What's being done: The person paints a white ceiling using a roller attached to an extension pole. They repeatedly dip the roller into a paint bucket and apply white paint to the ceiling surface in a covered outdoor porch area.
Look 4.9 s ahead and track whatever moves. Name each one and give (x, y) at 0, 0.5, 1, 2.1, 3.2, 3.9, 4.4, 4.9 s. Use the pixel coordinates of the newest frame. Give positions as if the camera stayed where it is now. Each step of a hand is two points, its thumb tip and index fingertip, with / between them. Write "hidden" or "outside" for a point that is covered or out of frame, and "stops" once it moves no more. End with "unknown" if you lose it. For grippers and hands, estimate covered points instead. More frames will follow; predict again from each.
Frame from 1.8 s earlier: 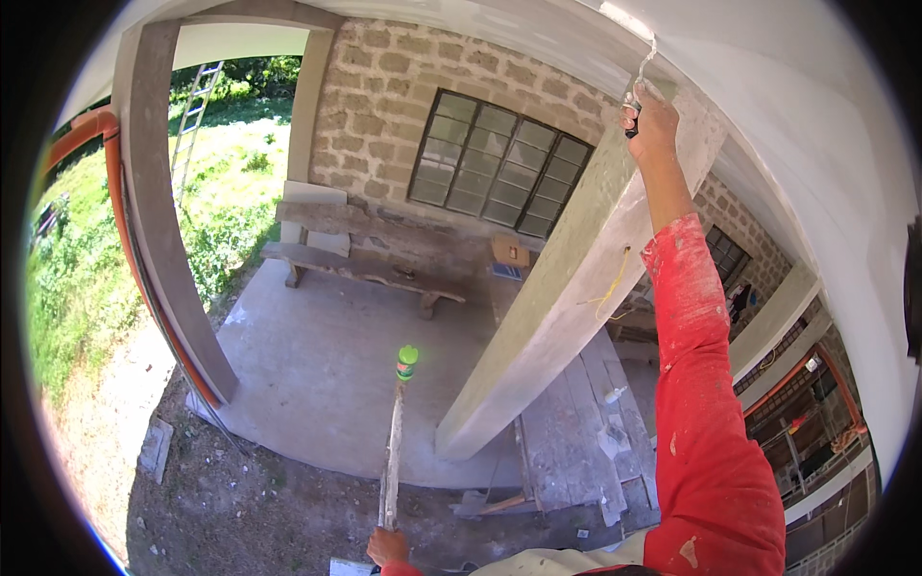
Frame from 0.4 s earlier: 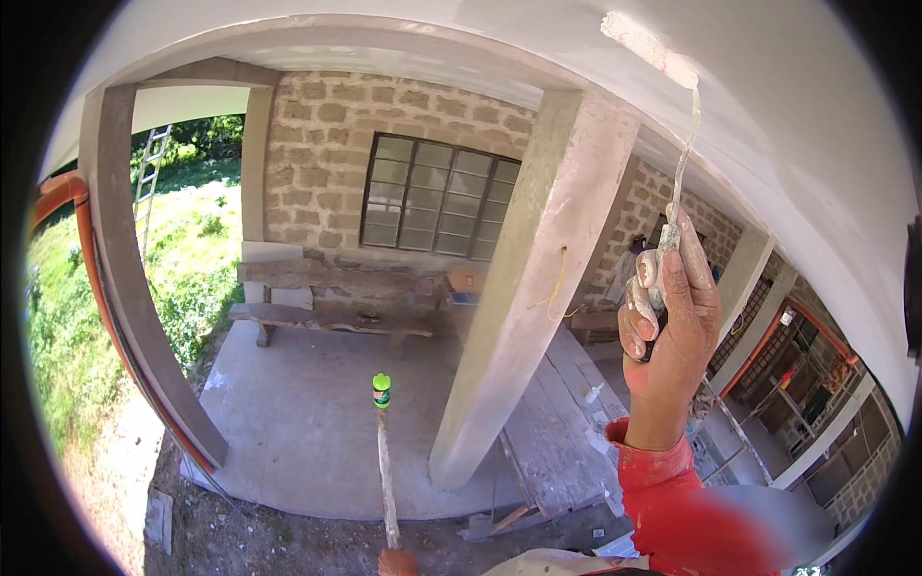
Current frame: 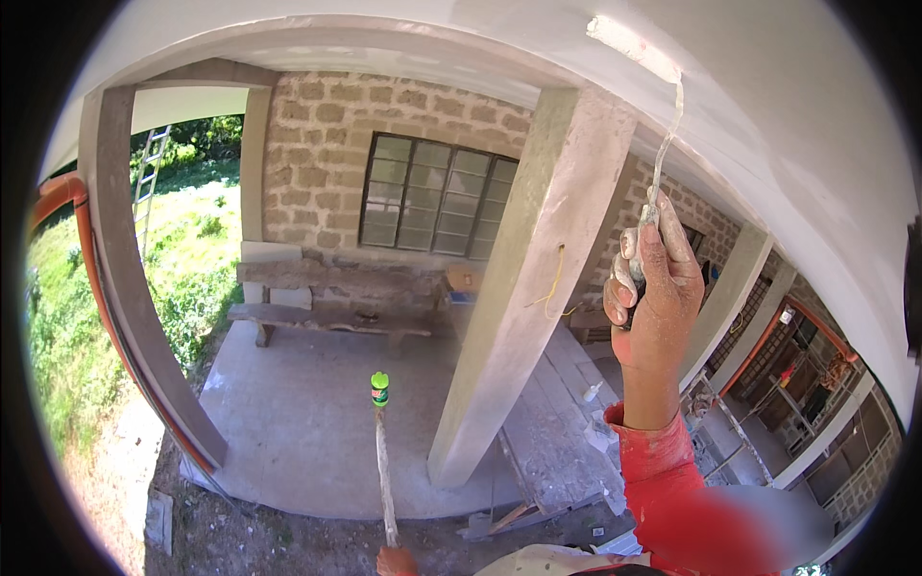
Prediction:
small paint roller: (668, 141) (578, 92) (544, 78) (704, 163) (575, 91) (552, 81) (613, 109) (696, 156)
right hand: (653, 230)/(653, 195) (570, 126)/(566, 125) (539, 92)/(537, 93) (691, 277)/(687, 227) (565, 120)/(561, 118) (550, 96)/(549, 96) (611, 159)/(604, 143) (686, 265)/(678, 217)

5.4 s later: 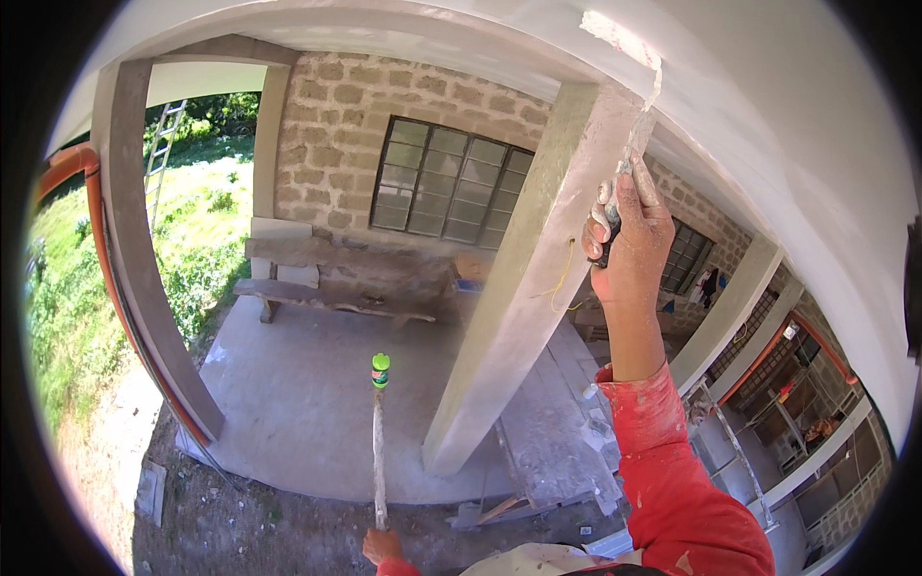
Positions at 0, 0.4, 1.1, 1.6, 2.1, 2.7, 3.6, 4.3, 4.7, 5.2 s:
small paint roller: (645, 109) (574, 75) (557, 68) (629, 97) (679, 135) (555, 66) (533, 58) (642, 107) (672, 125) (557, 333)
right hand: (626, 176)/(626, 154) (563, 105)/(558, 100) (551, 90)/(549, 93) (619, 183)/(616, 145) (655, 256)/(657, 197) (542, 98)/(537, 97) (528, 76)/(526, 80) (643, 203)/(633, 153) (659, 239)/(652, 181) (542, 394)/(544, 370)

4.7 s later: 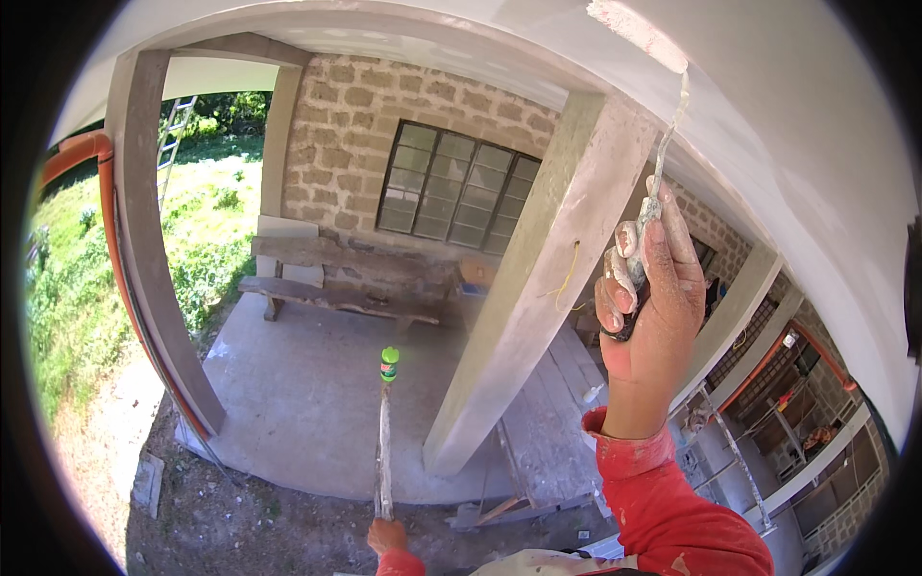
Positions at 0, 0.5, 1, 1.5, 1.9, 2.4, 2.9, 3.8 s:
small paint roller: (670, 132) (567, 324) (572, 401) (570, 465) (579, 465) (625, 501) (645, 523) (644, 520)
left hand: (393, 519)/(386, 527) (392, 527)/(382, 533) (385, 526)/(377, 530) (392, 515)/(378, 515) (389, 507)/(368, 507) (509, 179)/(511, 171) (559, 66)/(549, 54) (551, 52)/(543, 48)
right hand: (659, 223)/(654, 179) (553, 379)/(554, 358) (566, 436)/(564, 425) (549, 498)/(556, 488) (553, 498)/(563, 485) (591, 531)/(606, 518) (609, 550)/(624, 542) (609, 547)/(623, 542)

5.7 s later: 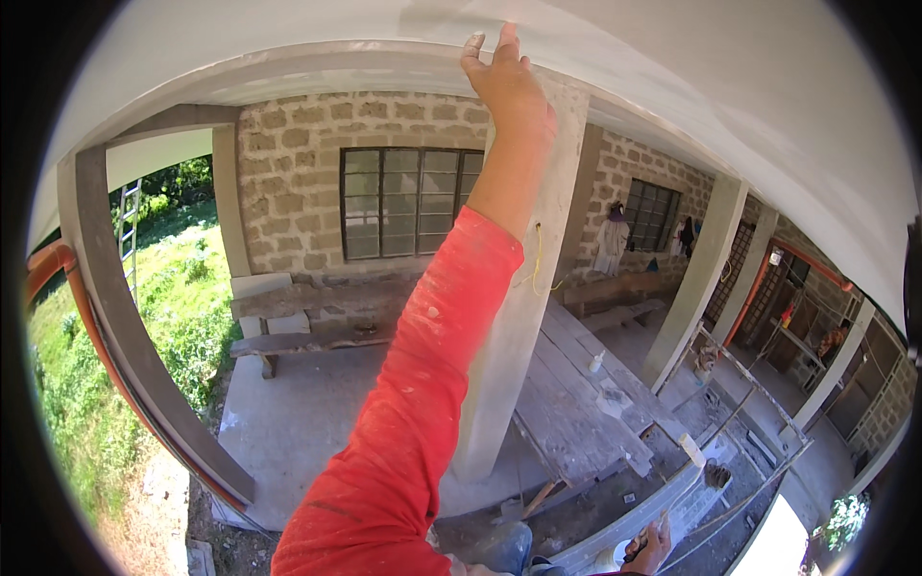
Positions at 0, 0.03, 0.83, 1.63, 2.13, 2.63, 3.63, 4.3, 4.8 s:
small paint roller: (681, 491) (682, 492) (683, 493) (680, 494) (672, 494) (634, 392) (524, 80) (500, 75) (495, 71)
left hand: (509, 45)/(482, 36) (511, 44)/(484, 36) (540, 52)/(503, 33) (549, 41)/(550, 30) (570, 112)/(573, 126) (439, 493)/(411, 487) (434, 505)/(422, 507) (435, 506)/(426, 509) (418, 505)/(427, 502)
right hand: (653, 525)/(660, 517) (654, 525)/(662, 517) (654, 527)/(665, 515) (650, 526)/(661, 516) (642, 527)/(652, 517) (621, 431)/(620, 420) (522, 110)/(519, 109) (504, 98)/(503, 104) (501, 98)/(498, 100)

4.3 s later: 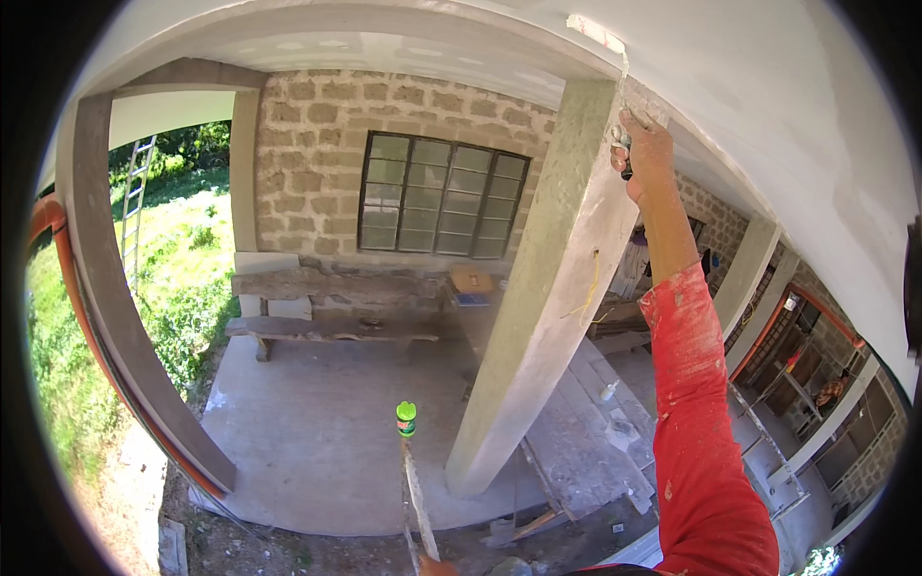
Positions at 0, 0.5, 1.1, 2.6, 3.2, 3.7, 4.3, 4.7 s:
small paint roller: (622, 84) (622, 78) (786, 162) outside outside outside stops
left hand: (442, 548)/(431, 549) (429, 553)/(440, 553) (428, 564)/(427, 575) (425, 558)/(410, 555) (395, 557)/(388, 557) (378, 556)/(361, 557) (354, 553)/(338, 553) (352, 555)/(331, 550)
right hand: (623, 114)/(618, 121) (626, 114)/(617, 114) (780, 270)/(774, 226) outside outside outside stops

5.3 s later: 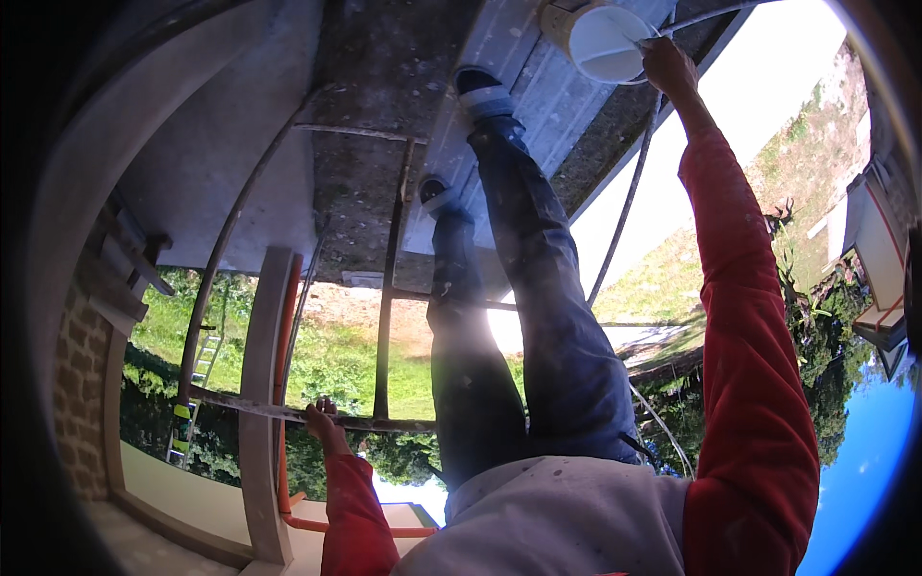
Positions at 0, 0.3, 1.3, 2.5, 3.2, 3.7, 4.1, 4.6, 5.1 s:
small paint roller: (630, 43) (626, 38) (620, 30) (636, 56) (637, 49) (632, 49) (642, 62) (660, 87) (670, 224)
left hand: (307, 404)/(312, 402) (307, 404)/(310, 402) (304, 400)/(304, 399) (310, 402)/(311, 399) (304, 396)/(304, 394) (304, 396)/(303, 393) (308, 399)/(308, 396) (306, 383)/(304, 380) (309, 364)/(307, 363)
right hand: (647, 53)/(651, 47) (644, 51)/(645, 47) (631, 36)/(631, 31) (661, 73)/(663, 68) (658, 61)/(662, 56) (650, 59)/(655, 56) (664, 78)/(672, 78) (680, 127)/(686, 122) (589, 267)/(608, 234)

